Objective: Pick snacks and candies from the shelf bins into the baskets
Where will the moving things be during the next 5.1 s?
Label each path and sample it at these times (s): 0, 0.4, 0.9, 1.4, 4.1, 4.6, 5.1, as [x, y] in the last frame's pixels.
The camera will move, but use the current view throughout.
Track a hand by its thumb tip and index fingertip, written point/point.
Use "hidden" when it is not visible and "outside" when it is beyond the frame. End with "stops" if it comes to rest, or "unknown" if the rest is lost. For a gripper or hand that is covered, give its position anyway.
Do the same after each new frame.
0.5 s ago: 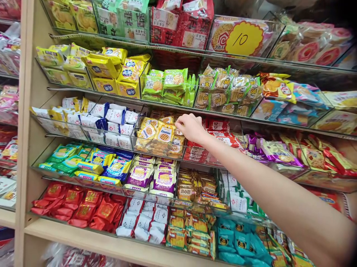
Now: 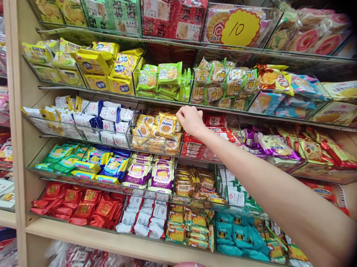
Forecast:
yellow Cookies packet: [167, 125] [183, 121] outside outside hidden hidden hidden
yellow Cookies packet: [144, 129] [144, 129] [144, 129] [144, 129] [144, 129] [145, 127] [160, 116]
right hand: [179, 113]/[177, 120] [200, 106]/[199, 116] outside outside [147, 130]/[152, 135] [156, 127]/[153, 130] [172, 113]/[170, 117]

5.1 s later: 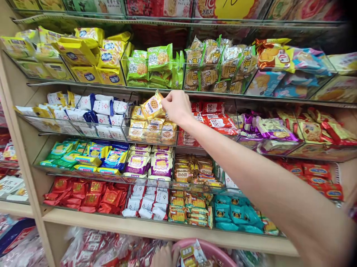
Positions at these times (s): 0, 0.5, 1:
pink plastic basket: [201, 256] outside outside
yellow Cookies packet: [153, 106] [227, 230] outside
left hand: [176, 248]/[172, 247] [178, 238]/[178, 245] [230, 254]/[236, 263]
right hand: [164, 101]/[162, 106] [241, 220]/[243, 233] outside

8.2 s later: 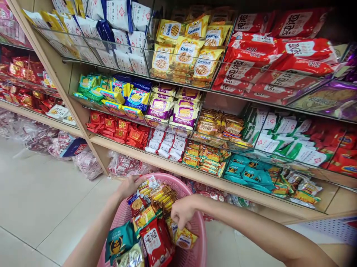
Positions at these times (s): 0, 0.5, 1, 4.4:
pink plastic basket: [155, 226] [155, 227] [154, 226] [160, 183]
yellow Cookies packet: [185, 238] [179, 231] [177, 229] hidden
right hand: [183, 231]/[183, 225] [174, 215]/[172, 218] [178, 249]/[171, 218] [217, 4]/[207, 32]

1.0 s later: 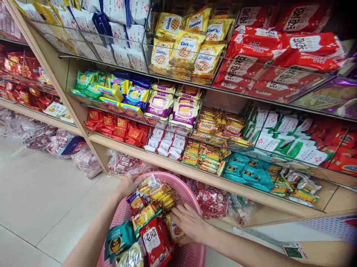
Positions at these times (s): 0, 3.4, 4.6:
pink plastic basket: [153, 225] [159, 182] [154, 223]
yellow Cookies packet: [185, 49] [189, 44] [184, 188]
right hand: [177, 247]/[170, 216] outside/[209, 23] [192, 177]/[194, 183]

